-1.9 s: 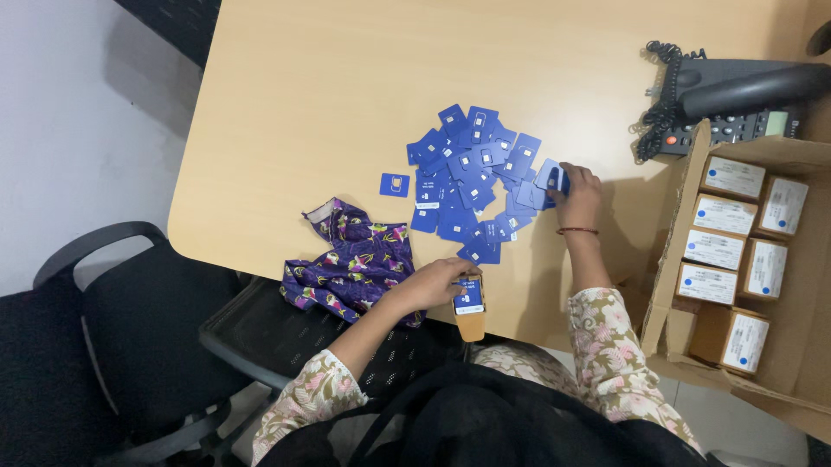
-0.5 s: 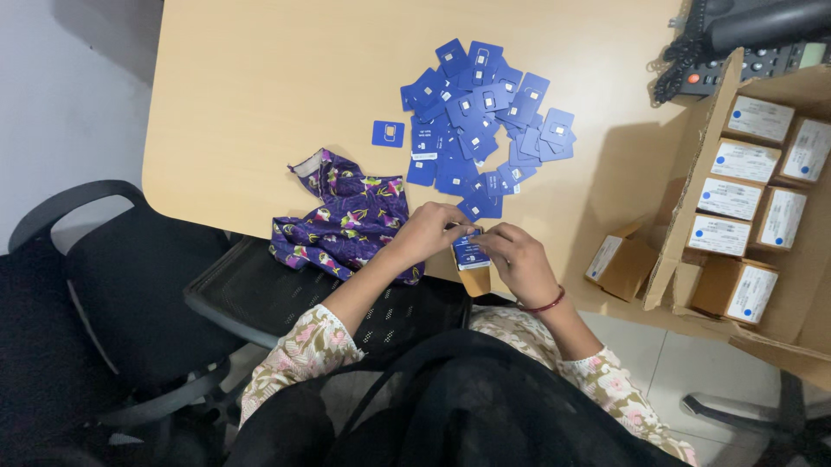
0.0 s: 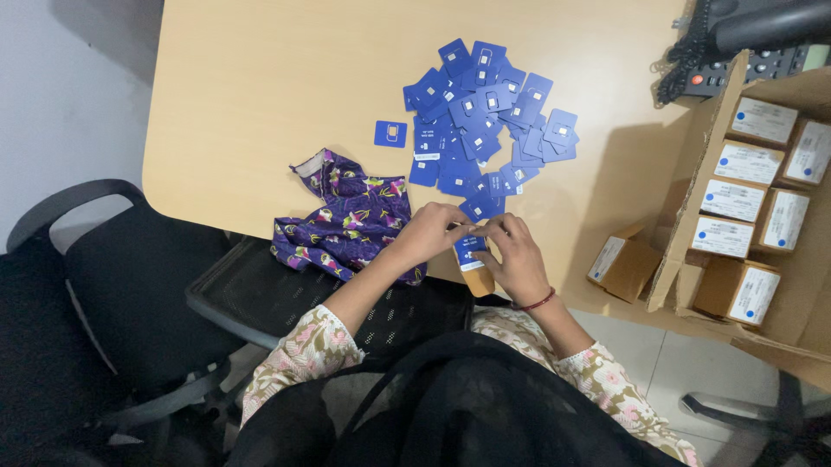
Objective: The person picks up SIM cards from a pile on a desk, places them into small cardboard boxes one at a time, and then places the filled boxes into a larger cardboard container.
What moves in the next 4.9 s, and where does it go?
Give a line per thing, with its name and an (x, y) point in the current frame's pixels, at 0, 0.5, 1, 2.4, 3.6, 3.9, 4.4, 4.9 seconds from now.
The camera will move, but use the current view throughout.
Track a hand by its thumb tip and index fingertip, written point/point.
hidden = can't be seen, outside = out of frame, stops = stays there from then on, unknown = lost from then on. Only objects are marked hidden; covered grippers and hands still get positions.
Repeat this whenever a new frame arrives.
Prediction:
blue SIM card: hidden hidden (512, 177) (500, 170) (477, 243) (472, 247) stops
left hand: (468, 230)/(471, 224) (469, 240)/(472, 225) (468, 237)/(471, 227) (460, 183)/(467, 182) (466, 228)/(469, 221) (464, 227)/(467, 221) (462, 226)/(467, 218) (464, 240)/(468, 228)
right hand: (476, 253)/(475, 230) (517, 202)/(516, 180) (521, 193)/(505, 161) (528, 176)/(539, 160) (485, 239)/(482, 229) (476, 241)/(471, 235) (466, 247)/(469, 226) (470, 237)/(472, 203)

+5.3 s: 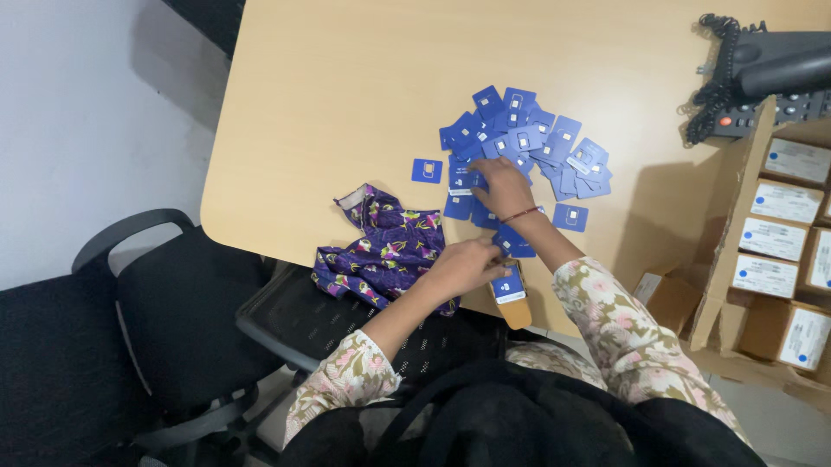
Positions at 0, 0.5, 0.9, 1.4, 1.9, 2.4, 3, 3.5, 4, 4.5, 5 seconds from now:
blue SIM card: hidden (477, 149) (492, 185) (513, 276) (504, 288) stops
blue SIM card: hidden hidden hidden hidden hidden hidden hidden (512, 243) (511, 238) (518, 235) (527, 225)
right hand: (475, 191)/(470, 167) (471, 193)/(462, 165) (499, 188)/(502, 169) (531, 268)/(524, 260) (508, 279)/(497, 277) (509, 280)/(501, 274) (496, 299)/(500, 258) (502, 289)/(515, 243) (511, 247)/(525, 214) (508, 255)/(518, 220) (521, 241)/(541, 196)

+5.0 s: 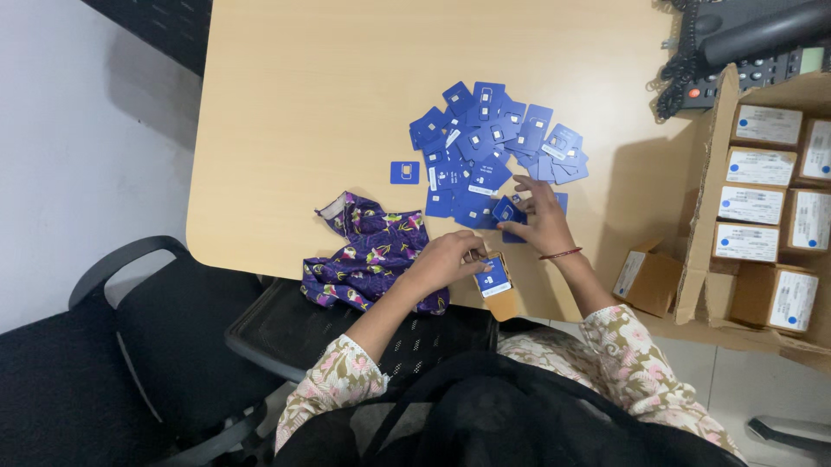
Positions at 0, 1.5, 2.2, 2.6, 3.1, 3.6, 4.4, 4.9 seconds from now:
blue SIM card: (508, 211) (487, 278) (491, 277) stops
right hand: (504, 229)/(518, 181) (487, 269)/(473, 262) (480, 299)/(487, 256) (482, 310)/(477, 264) (487, 303)/(488, 271) (495, 307)/(494, 280) (498, 293)/(500, 266) (500, 280)/(502, 248)

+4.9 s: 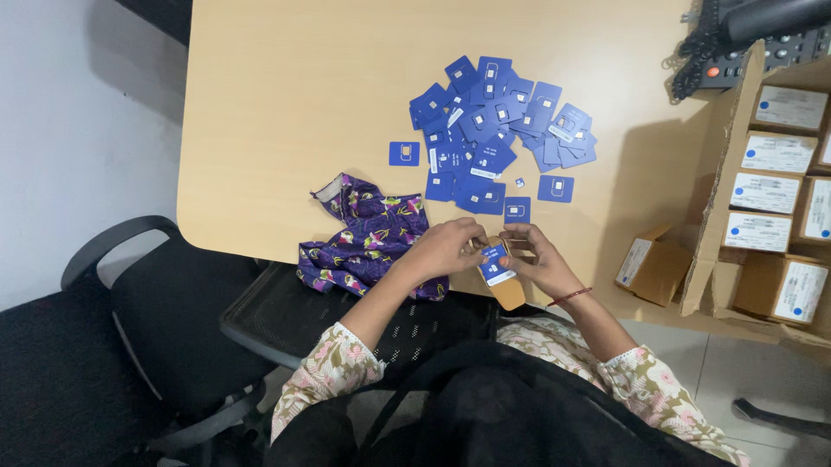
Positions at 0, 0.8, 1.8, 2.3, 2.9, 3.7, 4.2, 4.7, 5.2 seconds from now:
blue SIM card: (517, 211) (522, 223) (493, 263) stops
left hand: (484, 261)/(481, 243) (485, 263)/(483, 246) (491, 255)/(495, 250) (490, 278)/(492, 248) (482, 274)/(499, 248) (480, 263)/(492, 236) (484, 259)/(490, 239) (482, 261)/(498, 238) (482, 261)/(499, 237)
right hand: (502, 263)/(506, 230) (524, 237)/(530, 208) (496, 288)/(500, 279) (504, 292)/(499, 276) (500, 287)/(497, 268) (502, 281)/(495, 267) (510, 271)/(513, 247) (501, 272)/(505, 245) (525, 291)/(511, 247)

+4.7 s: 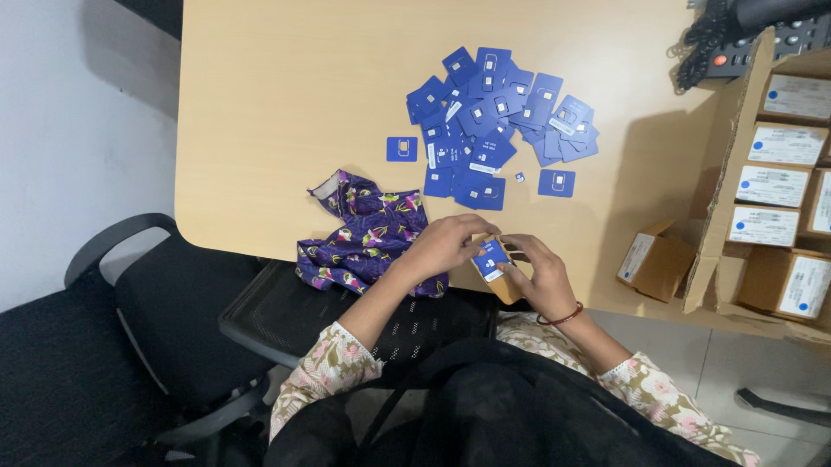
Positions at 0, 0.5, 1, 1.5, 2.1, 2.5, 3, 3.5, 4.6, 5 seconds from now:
small brown cardboard box: (496, 269) (497, 268) (494, 265) (488, 261) (490, 262) (488, 261) (487, 264) (488, 255) (593, 282) (738, 280)
blue SIM card: (491, 259) (492, 259) (491, 258) (487, 260) (487, 260) (488, 261) (486, 258) (486, 247) (579, 291) (644, 259)
left hand: (481, 254)/(496, 231) (480, 255)/(497, 231) (479, 251)/(487, 232) (479, 247)/(484, 241) (472, 261)/(489, 240) (471, 260)/(488, 242) (472, 262)/(488, 245) (480, 258)/(489, 217) (572, 294)/(590, 249) (698, 323)/(741, 215)
right hand: (499, 266)/(503, 238) (524, 284)/(510, 240) (510, 282)/(503, 232) (496, 281)/(505, 236) (500, 283)/(503, 240) (501, 286)/(501, 272) (500, 268)/(507, 251) (498, 259)/(499, 238) (582, 311)/(641, 239) (718, 327)/outside

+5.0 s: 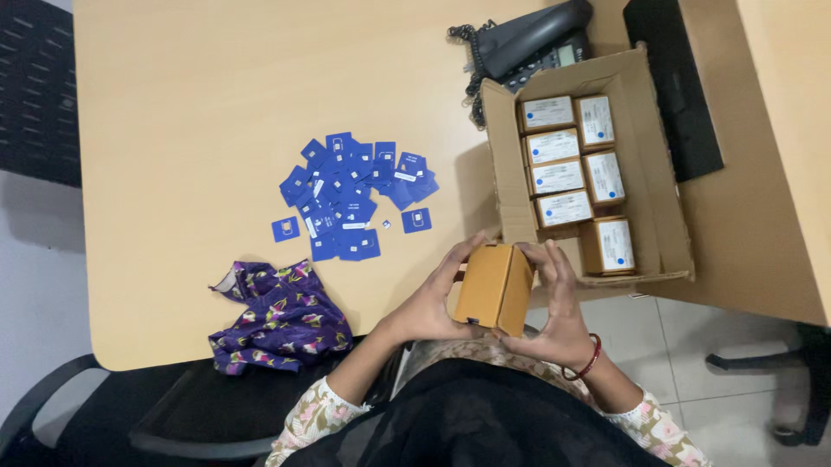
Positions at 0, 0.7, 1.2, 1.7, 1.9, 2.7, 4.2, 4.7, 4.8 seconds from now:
small brown cardboard box: (493, 288) (551, 220) (572, 210) (559, 245) (559, 252) (553, 240) (549, 239) (578, 239) (578, 239)
blue SIM card: (443, 288) (515, 211) (550, 210) (536, 244) (538, 257) hidden hidden hidden hidden
left hand: (484, 332)/(483, 235) (523, 220)/(546, 220) (557, 231)/(554, 174) (517, 214)/(518, 185) (518, 239)/(523, 213) (510, 239)/(523, 217) (508, 238)/(524, 214) (512, 241)/(527, 203) (506, 248)/(509, 207)
right hand: (495, 332)/(549, 239) (581, 235)/(591, 189) (568, 241)/(619, 171) (560, 254)/(600, 207) (551, 264)/(588, 218) (527, 248)/(565, 198) (541, 227)/(522, 195) (556, 246)/(543, 201) (551, 216)/(558, 194)

